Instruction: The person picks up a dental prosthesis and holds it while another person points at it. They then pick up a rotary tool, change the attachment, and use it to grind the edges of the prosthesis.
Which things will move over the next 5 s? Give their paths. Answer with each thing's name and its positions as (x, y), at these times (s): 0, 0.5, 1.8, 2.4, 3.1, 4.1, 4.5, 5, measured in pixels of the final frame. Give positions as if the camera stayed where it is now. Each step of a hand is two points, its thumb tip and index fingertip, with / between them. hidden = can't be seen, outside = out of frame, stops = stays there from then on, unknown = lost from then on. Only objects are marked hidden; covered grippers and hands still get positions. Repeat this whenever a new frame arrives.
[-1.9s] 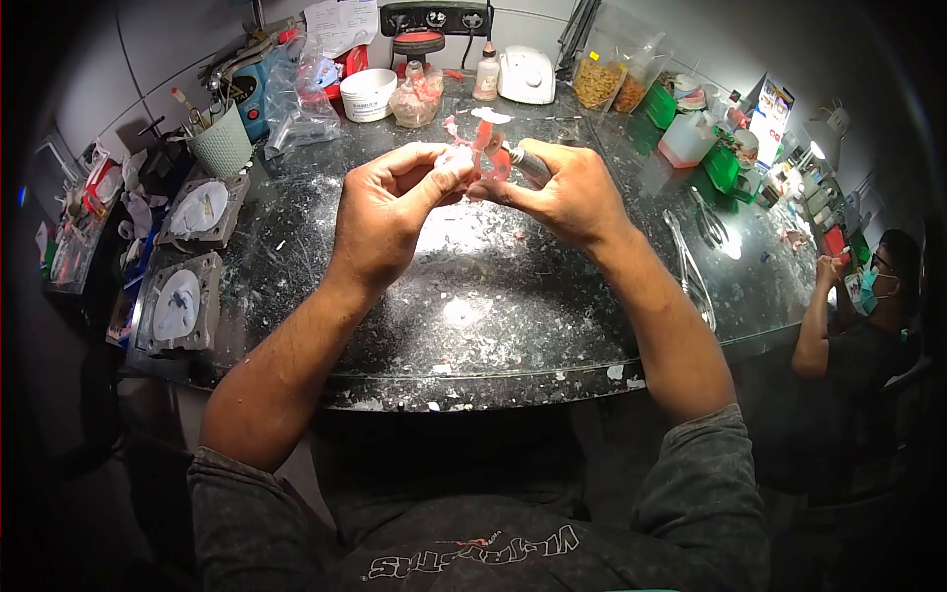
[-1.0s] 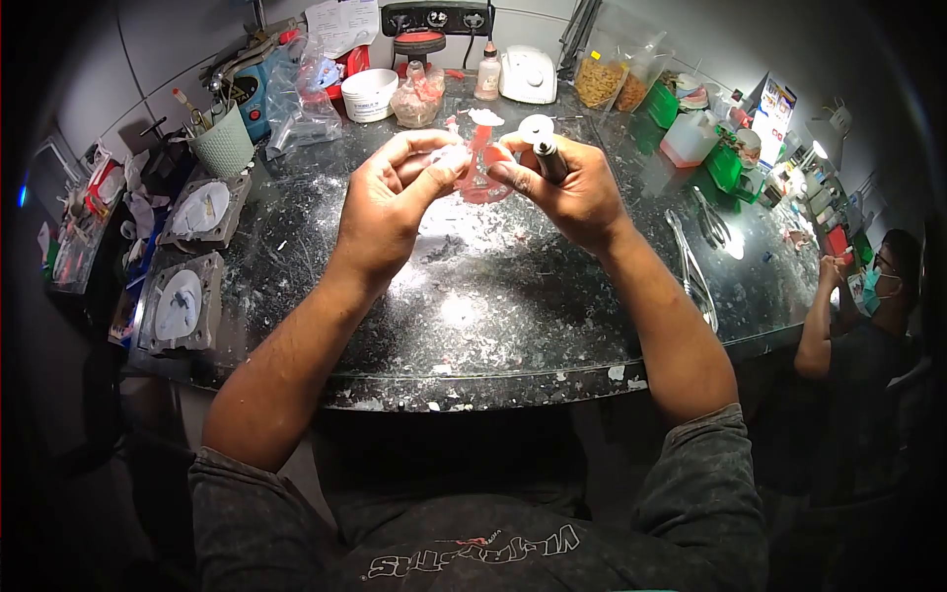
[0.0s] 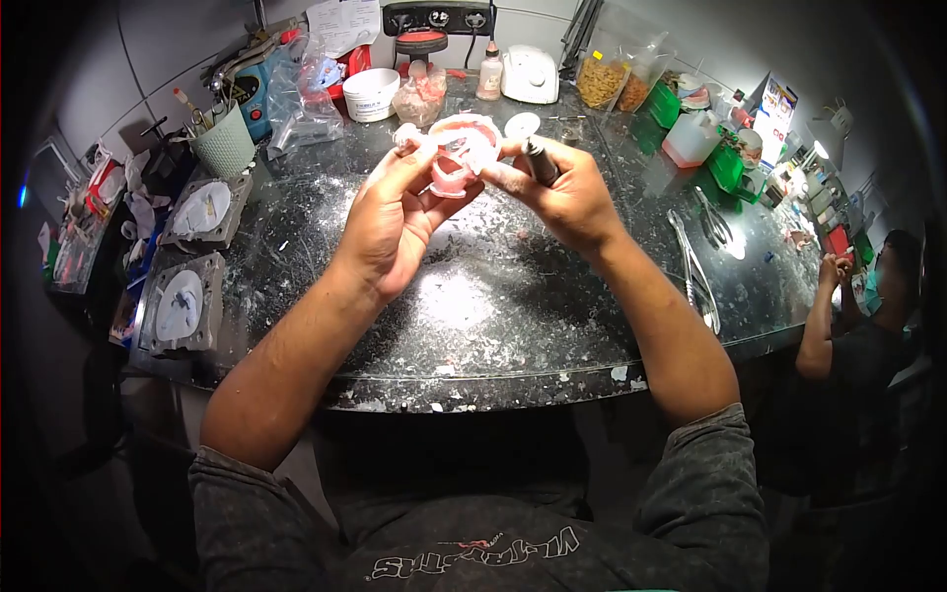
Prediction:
grey rotary handpiece: (542, 163) (565, 148) (528, 168) stops
larger pink denture piece: (465, 133) (494, 150) (484, 138) stops
smaller pink denture piece: (450, 178) (478, 185) (463, 187) stops
pink branched sprue offcut: (468, 151) (500, 172) hidden hidden hidden hidden hidden hidden
cutting disc attachment: (522, 127) (557, 102) (487, 160) stops
left hand: (424, 141)/(441, 131) (457, 164)/(464, 155) stops
right hand: (490, 175)/(494, 156) (518, 151)/(518, 152) (487, 192)/(535, 165) stops

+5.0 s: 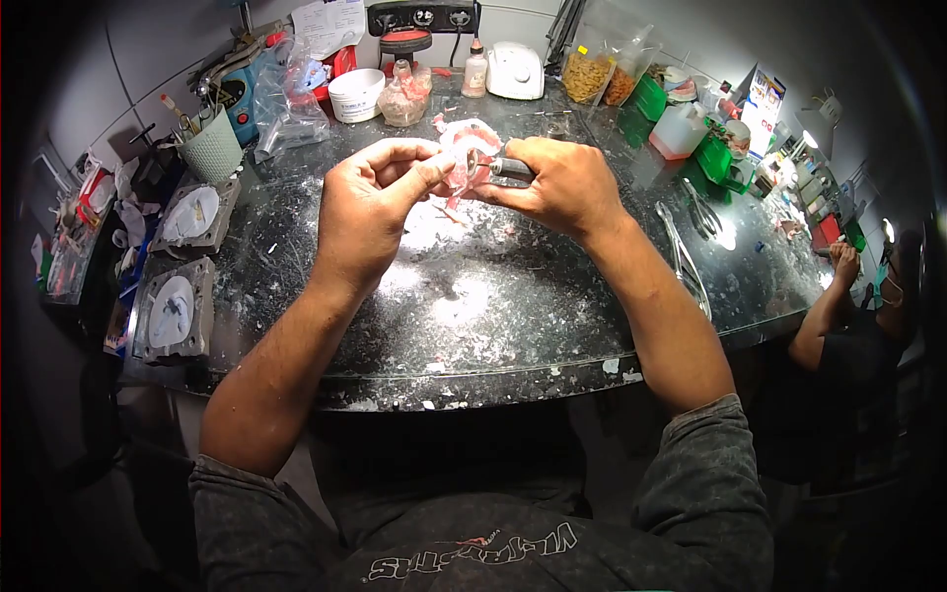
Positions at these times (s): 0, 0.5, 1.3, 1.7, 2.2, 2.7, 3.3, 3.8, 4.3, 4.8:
grey rotary handpiece: (515, 169) (514, 170) (513, 171) (514, 170) (532, 155) (479, 202) (566, 148) (544, 157) (501, 185) (500, 186)
larger pink denture piece: (471, 135) (469, 136) (469, 136) (455, 125) (370, 143) (404, 157) stops
smaller pink denture piece: (454, 185) (453, 185) (457, 182) (468, 193) (428, 195) (414, 208) (455, 170) (437, 160) stops
pink branched sprue offcut: hidden hidden hidden (462, 167) (448, 213) (463, 192) (490, 155) (478, 137) (482, 138) (489, 141)
cutting disc attachment: (473, 160) (474, 159) (474, 161) (475, 162) (494, 140) (432, 197) (577, 108) (521, 134) (463, 184) (462, 186)
left hand: (444, 160)/(445, 151) (444, 162)/(446, 154) (443, 160)/(446, 154) (422, 145)/(432, 141) (379, 153)/(362, 140) (420, 199)/(419, 179) (430, 159)/(457, 146) (419, 146)/(431, 153) (419, 148)/(440, 150) (427, 152)/(446, 152)
right hand: (475, 192)/(521, 167) (476, 191)/(521, 166) (479, 191)/(516, 164) (481, 190)/(521, 168) (505, 159)/(524, 154) (462, 216)/(464, 191) (512, 151)/(498, 125) (495, 156)/(514, 149) (463, 208)/(514, 181) (464, 205)/(513, 182)

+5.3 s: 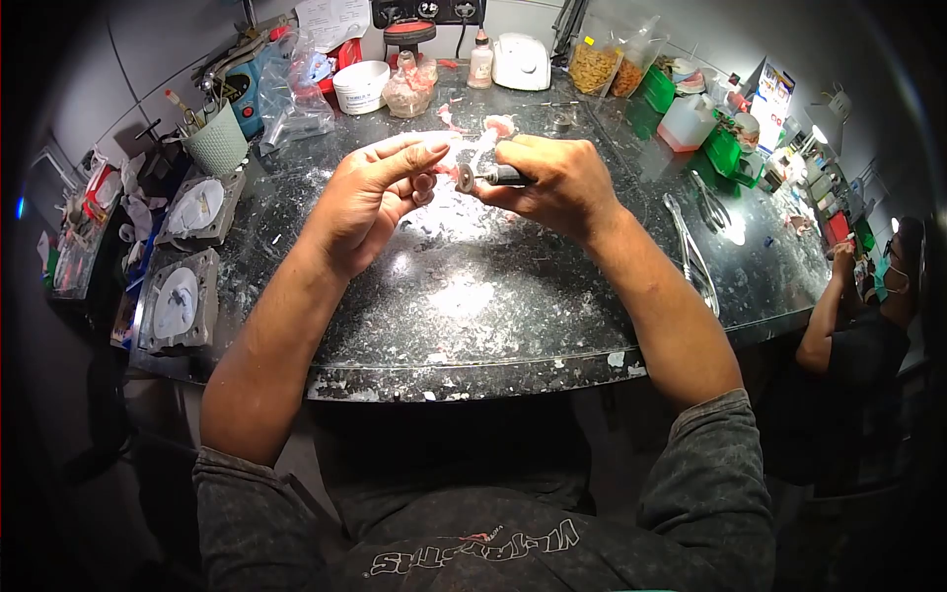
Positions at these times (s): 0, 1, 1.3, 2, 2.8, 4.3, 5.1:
grey rotary handpiece: (505, 175) (533, 155) (506, 175) (587, 134) (541, 151) (606, 236) (523, 157)
larger pink denture piece: (408, 147) (408, 147) (410, 156) (410, 142) (427, 201) stops
smaller pink denture piece: (447, 154) (351, 137) hidden hidden (374, 159) stops
pink branched sprue offcut: (493, 130) (496, 154) stops
cutting disc attachment: (465, 175) (496, 141) (523, 129) (573, 109) hidden hidden hidden
left hand: (428, 145)/(447, 143) (357, 131)/(354, 109) (391, 166)/(394, 142) (389, 115)/(409, 128) (553, 179)/(550, 183) (621, 257)/(595, 276) (524, 158)/(520, 186)
right hand: (470, 194)/(517, 170) (506, 165)/(509, 143) (491, 187)/(489, 160) (575, 132)/(592, 135) (540, 99)/(518, 101) (543, 100)/(544, 96) (568, 92)/(562, 78)

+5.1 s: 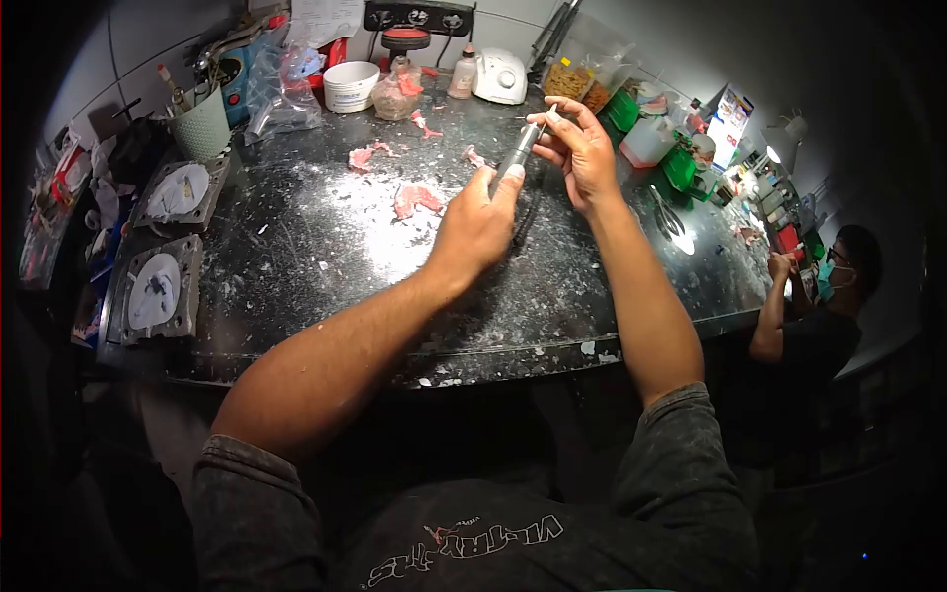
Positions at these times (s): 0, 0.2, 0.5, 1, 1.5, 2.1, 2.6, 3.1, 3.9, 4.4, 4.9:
grey rotary handpiece: (512, 166) (519, 168) (520, 170) (522, 167) (548, 165) (557, 157) (571, 186) (559, 209) (556, 198) (548, 201) (546, 203)
larger pink denture piece: (416, 198) (416, 198) (416, 198) (416, 198) (416, 198) (416, 198) (464, 149) (461, 132) (451, 153) (462, 171) (460, 162)
small grinding bur: (550, 114) (556, 125) (560, 126) (545, 123) (594, 99) (538, 105) (493, 114) (491, 119) (498, 110) (489, 113) (480, 115)
left hand: (514, 166)/(505, 191) (518, 173)/(509, 199) (521, 177)/(511, 202) (518, 177)/(511, 199) (559, 215)/(552, 217) (419, 145)/(397, 125) (457, 158)/(442, 141) (456, 149)/(434, 135) (444, 160)/(450, 141) (448, 176)/(455, 153) (458, 167)/(459, 139)
right hand: (554, 110)/(548, 97) (574, 111)/(570, 103) (577, 110)/(573, 104) (553, 118)/(545, 108) (552, 134)/(536, 171) (559, 136)/(534, 145) (512, 147)/(524, 129) (498, 165)/(524, 138) (494, 151)/(502, 128) (482, 176)/(484, 146) (473, 181)/(485, 139)

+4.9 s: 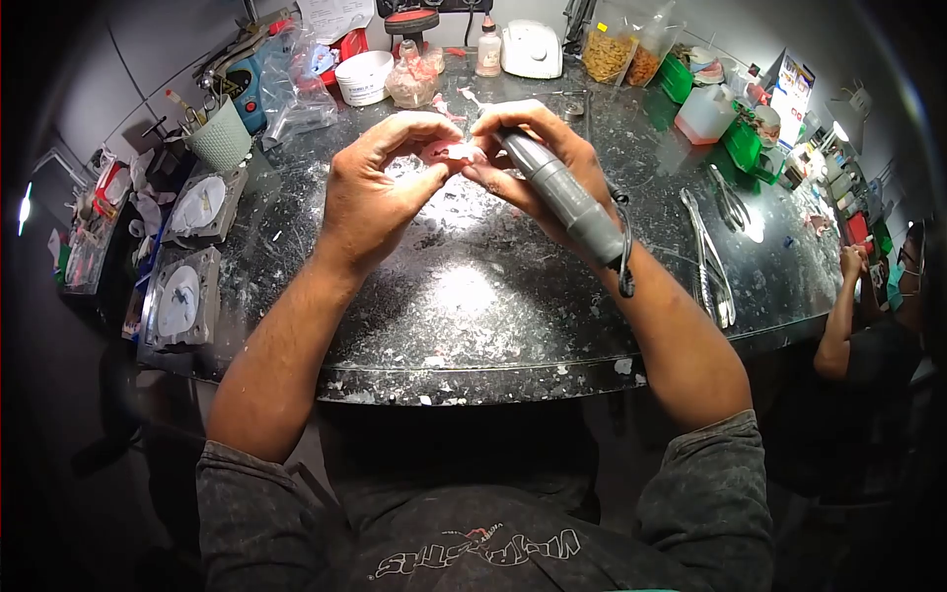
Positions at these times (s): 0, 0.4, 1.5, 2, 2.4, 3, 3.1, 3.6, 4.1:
grey rotary handpiece: (562, 195) (605, 175) (614, 178) (573, 208) (564, 211) (556, 214) (562, 210) stops
larger pink denture piece: (453, 152) (445, 126) (463, 136) (450, 135) stops
small grinding bur: (469, 95) (495, 76) (500, 81) (463, 117) (454, 120) (444, 132) (452, 123) stops
left hand: (453, 159)/(450, 126) (427, 146)/(426, 127) (445, 153)/(441, 127) (439, 148)/(434, 129) (447, 144)/(442, 129) (448, 146)/(437, 138) (447, 149)/(437, 138) (447, 144)/(436, 140) (438, 146)/(439, 138)
right hand: (470, 174)/(479, 123) (499, 126)/(510, 85) (514, 120)/(523, 79) (481, 158)/(497, 122) (468, 178)/(488, 130) (470, 169)/(479, 132) (469, 171)/(483, 129) (472, 172)/(490, 125) (483, 159)/(493, 125)

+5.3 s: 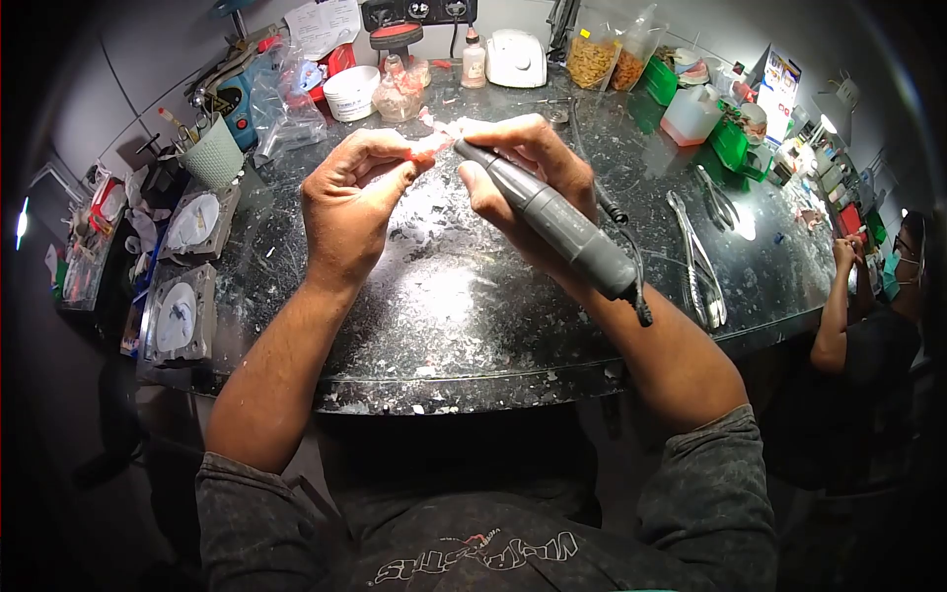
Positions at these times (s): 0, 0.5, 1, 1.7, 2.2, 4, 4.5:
grey rotary handpiece: (555, 221) (553, 218) (551, 223) (543, 227) (539, 236) hidden hidden

